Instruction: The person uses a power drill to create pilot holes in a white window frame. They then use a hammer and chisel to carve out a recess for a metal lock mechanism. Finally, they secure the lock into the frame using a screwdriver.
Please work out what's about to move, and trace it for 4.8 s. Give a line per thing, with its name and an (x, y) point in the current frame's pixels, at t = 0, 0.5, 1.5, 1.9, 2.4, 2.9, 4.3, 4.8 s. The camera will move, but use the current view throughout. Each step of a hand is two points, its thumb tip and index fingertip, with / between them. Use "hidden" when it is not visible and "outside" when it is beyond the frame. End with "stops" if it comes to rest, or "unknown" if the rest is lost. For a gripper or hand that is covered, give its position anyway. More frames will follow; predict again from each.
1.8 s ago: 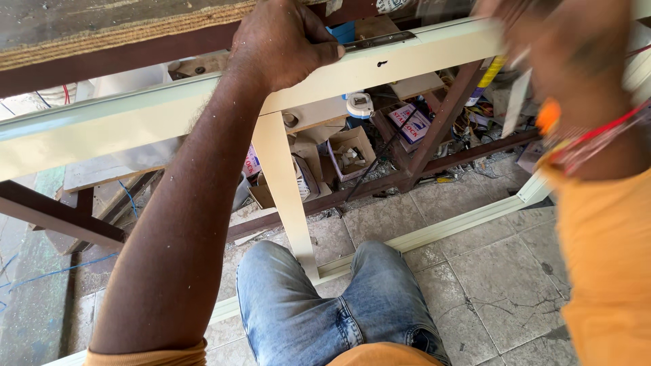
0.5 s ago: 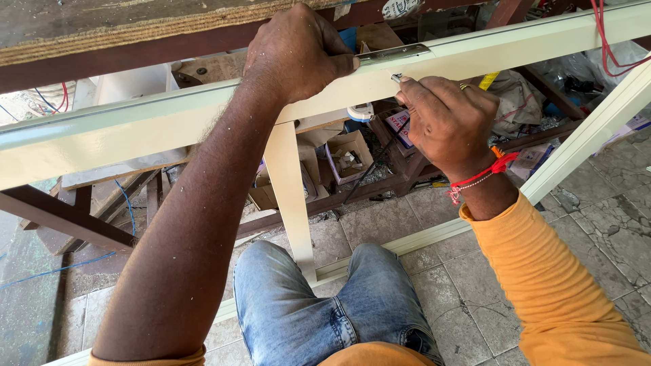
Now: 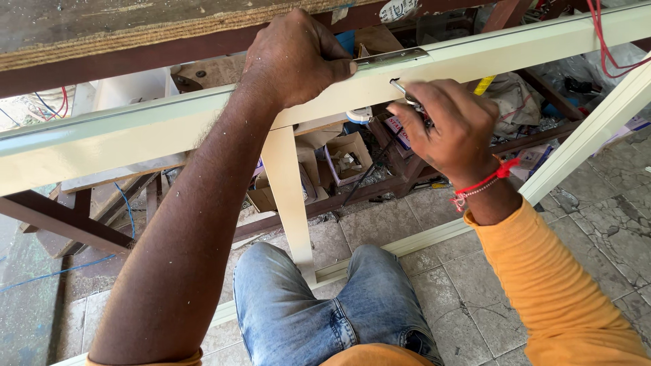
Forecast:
bunch of silver keys: (409, 96) (398, 114) (403, 104) (418, 109) stops
metal lock mechanism: (384, 57) (384, 59) (385, 65) (383, 68) (382, 66) (401, 65) (405, 73) (410, 70)
white window frame: (290, 114) (285, 118) (283, 129) (290, 129) (286, 128) (301, 124) (314, 132) (310, 129)
left hand: (348, 68)/(342, 60) (348, 68)/(346, 58) (346, 77)/(347, 65) (350, 76)/(346, 67) (340, 76)/(346, 64) (380, 74)/(377, 62) (384, 86)/(376, 71) (390, 87)/(383, 71)
right hand: (394, 98)/(407, 87) (405, 90)/(408, 93) (410, 100)/(412, 100) (428, 84)/(427, 70) (430, 58)/(428, 51) (435, 61)/(432, 55) (432, 69)/(430, 61) (409, 116)/(418, 130)

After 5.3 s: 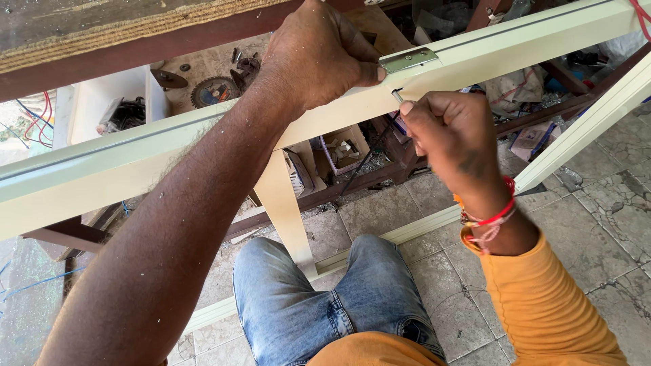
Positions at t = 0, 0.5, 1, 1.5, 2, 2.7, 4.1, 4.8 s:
bunch of silver keys: (401, 102) (401, 97) (407, 100) (392, 93) (399, 102) (390, 94) (399, 114) (398, 118)
metal lock mechanism: (403, 60) (404, 59) (401, 58) (397, 58) stops
white window frame: (297, 130) (297, 132) (293, 129) (293, 131) (291, 130) (285, 131) stops
right hand: (405, 108)/(409, 130) (392, 98)/(410, 96) (389, 100)/(403, 127) (390, 97)/(422, 112) (394, 106)/(406, 90) (404, 103)/(392, 97) (416, 107)/(411, 107) (417, 104)/(412, 105)

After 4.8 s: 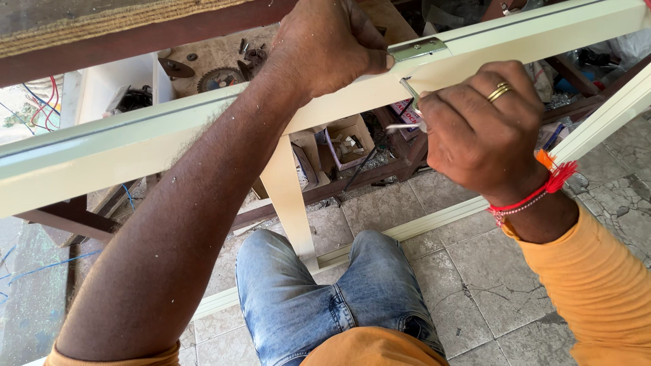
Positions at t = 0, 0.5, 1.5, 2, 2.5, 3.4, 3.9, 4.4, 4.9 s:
bunch of silver keys: (414, 108) (417, 120) outside outside outside outside hidden hidden hidden
metal lock mechanism: (412, 49) (413, 56) (390, 31) (378, 27) (365, 23) (365, 23) (365, 23) (405, 47) (431, 41)
wooden-handled hammer: hidden hidden outside outside (358, 9) (557, 159) (576, 213) (591, 212) outside
flat orange chisel blade: hidden hidden hidden outside outside outside (468, 221) (470, 230) (491, 82)
white window frame: (304, 118) (305, 122) (219, 98) (228, 85) (249, 83) (249, 83) (249, 83) (249, 83) (294, 115)
left hand: (388, 66)/(382, 54) (388, 71)/(380, 58) (375, 45)/(363, 37) (360, 38)/(356, 38) outside outside (344, 71)/(350, 56) (349, 47)/(348, 43) (382, 81)/(393, 27)
right hand: (430, 97)/(426, 98) (430, 117)/(432, 120) outside outside unknown

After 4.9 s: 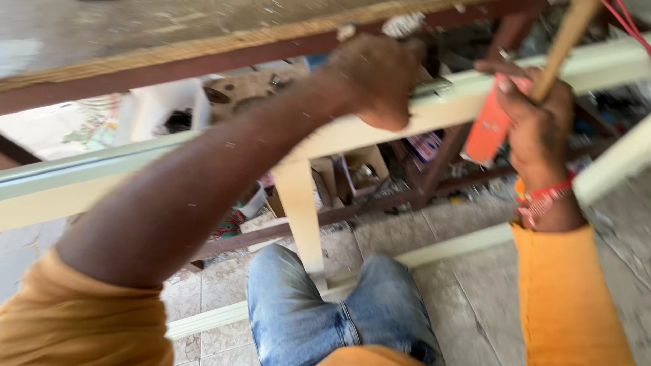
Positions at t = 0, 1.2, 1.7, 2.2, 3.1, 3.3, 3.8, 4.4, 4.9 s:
wooden-handled hammer: (565, 43) (498, 30) (492, 20) (484, 102) (555, 192) (553, 193) (535, 193) (534, 182) (589, 159)
flat orange chisel blade: (494, 120) (464, 96) (458, 94) (359, 139) (371, 132) (366, 124) (362, 124) (413, 159) (437, 153)
white window frame: (310, 142) (284, 111) (292, 112) (276, 112) stops
left hand: (391, 115)/(404, 69) (289, 25)/(278, 10) unknown
right hand: (498, 82)/(494, 72) (467, 56)/(458, 50) (461, 55)/(458, 44) (439, 138)/(433, 144) (479, 199)/(459, 212) (478, 202)/(458, 216) (465, 206)/(448, 220) (458, 204)/(446, 197) (478, 154)/(487, 149)

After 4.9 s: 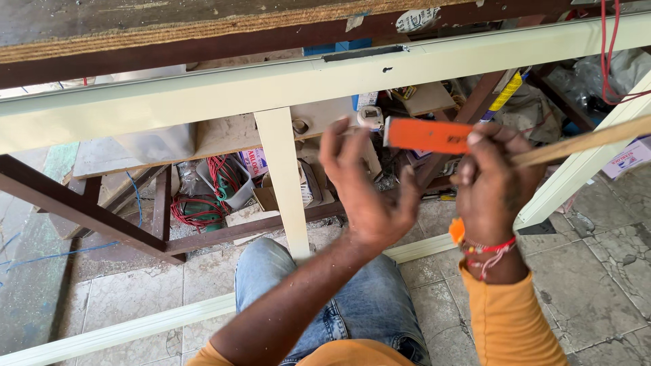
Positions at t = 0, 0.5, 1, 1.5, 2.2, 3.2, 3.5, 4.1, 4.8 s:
wooden-handled hammer: (580, 144) (541, 111) (483, 90) (490, 95) (523, 133) (353, 43) (354, 103) (382, 154) (362, 164)
flat orange chisel blade: (431, 136) (401, 115) (393, 91) (351, 109) (361, 94) (360, 83) (371, 83) (365, 91) (363, 88)
left hand: (406, 164)/(385, 122) (391, 108)/(398, 125) (366, 123)/(347, 86) (366, 115)/(352, 92) (376, 102)/(356, 81) (378, 87)/(358, 71) (386, 93)/(364, 78) (385, 92)/(360, 75) (382, 89)/(361, 73)
right hand: (472, 136)/(480, 132) (421, 150)/(430, 138) (364, 138)/(376, 132) (402, 166)/(408, 143) (439, 183)/(442, 171) (450, 64)/(428, 32) (458, 91)/(425, 61) (478, 221)/(432, 200) (448, 232)/(423, 191)

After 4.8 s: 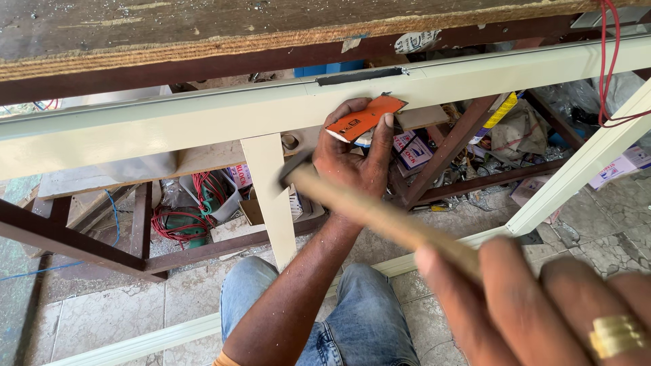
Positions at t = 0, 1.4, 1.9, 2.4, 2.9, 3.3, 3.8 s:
wooden-handled hammer: (366, 211) (369, 214) (382, 229) (391, 226) (394, 227) (378, 195) (373, 195)
left hand: (385, 120)/(361, 102) (390, 119)/(368, 106) (383, 119)/(362, 104) (381, 117)/(358, 101) (381, 118)/(358, 102) (391, 112)/(366, 97) (392, 107)/(367, 96)
right hand: (463, 294)/(437, 249) (458, 295)/(430, 255) (472, 290)/(438, 251) (473, 288)/(443, 249) (471, 286)/(441, 247) (467, 280)/(447, 238) (469, 295)/(454, 246)

